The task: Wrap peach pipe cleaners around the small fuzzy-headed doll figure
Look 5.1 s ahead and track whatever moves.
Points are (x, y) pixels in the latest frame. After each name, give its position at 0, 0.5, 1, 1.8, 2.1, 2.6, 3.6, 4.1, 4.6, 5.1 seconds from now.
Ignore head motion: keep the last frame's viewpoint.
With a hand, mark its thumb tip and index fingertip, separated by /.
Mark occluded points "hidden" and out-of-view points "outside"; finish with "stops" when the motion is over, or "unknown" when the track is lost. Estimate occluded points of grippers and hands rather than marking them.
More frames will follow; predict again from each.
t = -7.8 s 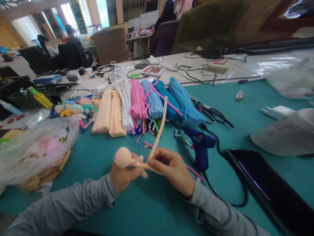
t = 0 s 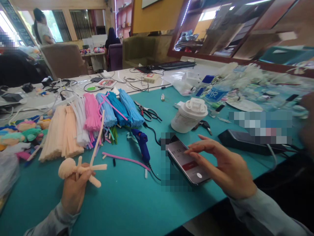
peach pipe cleaner doll: (80, 169) (76, 180) (83, 190) (84, 184) (79, 176) (84, 176) (89, 181) (86, 186) (83, 181) (79, 179)
long peach pipe cleaner: (99, 138) (97, 141) (102, 151) (128, 173) (131, 199) (117, 199) (136, 153) (121, 148) (133, 156) (135, 169)
left hand: (91, 168)/(88, 168) (90, 178)/(86, 182) (93, 190)/(91, 186) (88, 185)/(88, 189) (87, 175)/(86, 177) (93, 175)/(92, 175) (100, 184)/(98, 185) (99, 188)/(96, 190) (92, 185)/(92, 188) (91, 180)/(89, 181)
right hand: (191, 151)/(191, 152) (127, 193)/(116, 180) (85, 187)/(90, 182) (94, 182)/(98, 186) (97, 180)/(93, 184) (96, 182)/(96, 184) (98, 172)/(102, 180) (93, 178)/(104, 181) (96, 177)/(102, 181) (95, 181)/(95, 190)

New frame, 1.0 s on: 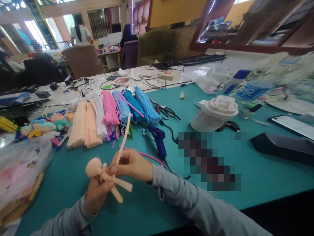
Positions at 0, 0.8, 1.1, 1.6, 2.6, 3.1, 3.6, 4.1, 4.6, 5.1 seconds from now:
peach pipe cleaner doll: (105, 176) (106, 171) (102, 164) (105, 165) (109, 170) (107, 173) (105, 168) (102, 166) (99, 165) (101, 166)
long peach pipe cleaner: (123, 144) (147, 166) (150, 189) (137, 187) (155, 148) (140, 143) (152, 151) (154, 163) (148, 185) (140, 194)
left hand: (114, 177)/(111, 174) (110, 172)/(109, 176) (109, 163)/(107, 166) (112, 165)/(111, 165) (119, 173)/(117, 174) (119, 177)/(116, 178) (114, 172)/(113, 175) (112, 168)/(110, 170) (110, 164)/(106, 164) (112, 168)/(109, 168)
right hand: (110, 171)/(112, 170) (116, 170)/(118, 174) (118, 169)/(114, 172) (117, 170)/(116, 172) (118, 162)/(121, 170) (115, 166)/(123, 171) (117, 166)/(121, 171) (116, 169)/(116, 178) (117, 172)/(113, 173) (119, 158)/(120, 170)

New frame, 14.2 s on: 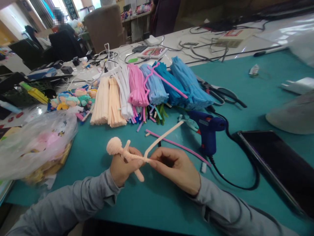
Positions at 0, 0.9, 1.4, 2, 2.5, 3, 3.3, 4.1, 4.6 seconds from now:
peach pipe cleaner doll: (127, 154) (125, 156) (128, 155) (147, 170) (143, 188) (143, 194) (143, 194) (136, 179) (137, 179)
long peach pipe cleaner: (163, 136) (165, 127) (163, 125) (158, 130) (142, 142) (148, 145) (161, 144) (189, 161) (192, 157)
left hand: (142, 160)/(140, 161) (142, 159)/(138, 160) (145, 162)/(144, 157) (137, 157)/(146, 164) (157, 177)/(150, 176) (157, 181)/(151, 183) (158, 183)/(152, 185) (142, 161)/(138, 165) (146, 163)/(143, 167)
right hand: (147, 159)/(152, 166) (149, 156)/(153, 160) (152, 153)/(155, 159) (167, 152)/(172, 155) (154, 167)/(162, 168) (154, 156)/(144, 158) (153, 166)/(149, 167) (146, 159)/(152, 166) (145, 155)/(150, 162)

